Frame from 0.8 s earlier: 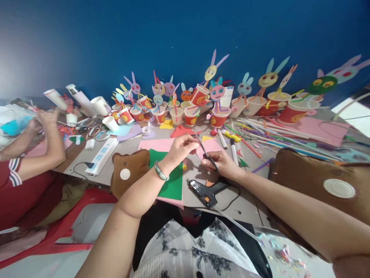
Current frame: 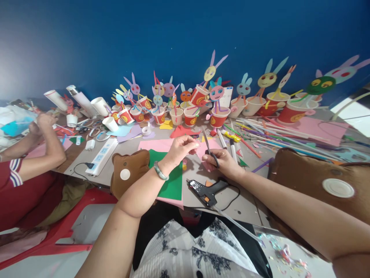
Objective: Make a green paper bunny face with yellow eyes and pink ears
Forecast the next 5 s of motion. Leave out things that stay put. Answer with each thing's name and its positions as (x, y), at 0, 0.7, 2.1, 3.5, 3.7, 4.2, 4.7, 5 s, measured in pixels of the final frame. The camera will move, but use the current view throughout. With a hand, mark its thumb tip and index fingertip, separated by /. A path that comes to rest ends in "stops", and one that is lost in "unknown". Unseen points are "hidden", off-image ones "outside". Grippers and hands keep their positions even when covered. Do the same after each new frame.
small pink paper piece: (201, 149) (204, 154) (204, 155) (200, 151) (200, 151) (203, 155) stops
left hand: (200, 144)/(196, 146) (207, 148)/(203, 150) (211, 155)/(206, 155) (204, 144)/(200, 148) (205, 145)/(201, 146) (209, 148)/(204, 152) (211, 155)/(203, 157) (209, 150)/(204, 153)

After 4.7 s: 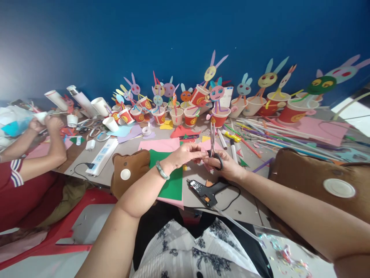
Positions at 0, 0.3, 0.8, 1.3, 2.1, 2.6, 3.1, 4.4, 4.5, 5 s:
left hand: (212, 155)/(204, 157) (210, 150)/(204, 153) (209, 151)/(205, 155) (209, 152)/(206, 154) (210, 152)/(204, 155) (208, 150)/(204, 154) (208, 148)/(203, 148) (210, 149)/(204, 151) stops

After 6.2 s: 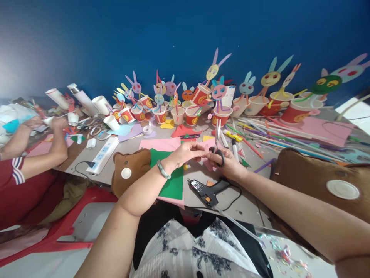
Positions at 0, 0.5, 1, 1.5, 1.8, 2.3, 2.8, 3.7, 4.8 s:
black-handled scissors: (216, 147) (215, 146) (214, 147) (213, 148) (214, 148) (213, 149) (212, 149) (210, 150) (209, 151)
right hand: (205, 153)/(212, 163) (205, 153)/(216, 165) (203, 156)/(210, 164) (203, 155)/(208, 163) (203, 155)/(208, 164) (203, 156)/(208, 164) (202, 157)/(207, 164) (201, 159)/(204, 163) (199, 161)/(203, 164)

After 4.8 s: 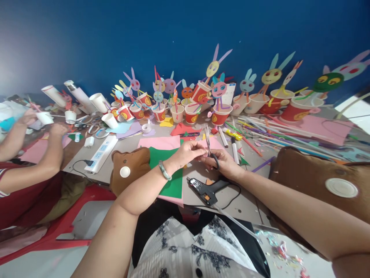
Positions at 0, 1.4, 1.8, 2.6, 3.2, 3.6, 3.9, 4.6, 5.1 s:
left hand: (210, 151)/(204, 152) (207, 145)/(200, 147) (214, 151)/(204, 152) (205, 141)/(199, 144) (207, 143)/(200, 144) (203, 144)/(199, 145) (213, 152)/(205, 154) (205, 149)/(202, 150) (204, 148)/(202, 149)
right hand: (199, 159)/(202, 162) (202, 154)/(209, 162) stops

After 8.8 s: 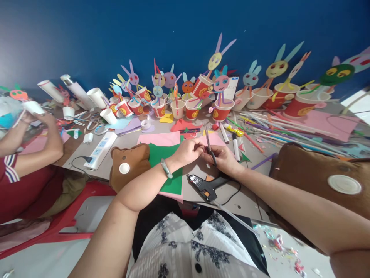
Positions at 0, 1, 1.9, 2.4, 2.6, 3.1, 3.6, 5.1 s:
small pink paper piece: (203, 150) (203, 150) (204, 149) (204, 151) (203, 150) (204, 150) (203, 150) (188, 138)
left hand: (203, 148)/(204, 150) (202, 149)/(203, 150) (201, 149)/(204, 150) (199, 150)/(204, 150) (200, 150)/(204, 151) (202, 149)/(204, 149) (204, 146)/(203, 148) (191, 134)/(185, 138)

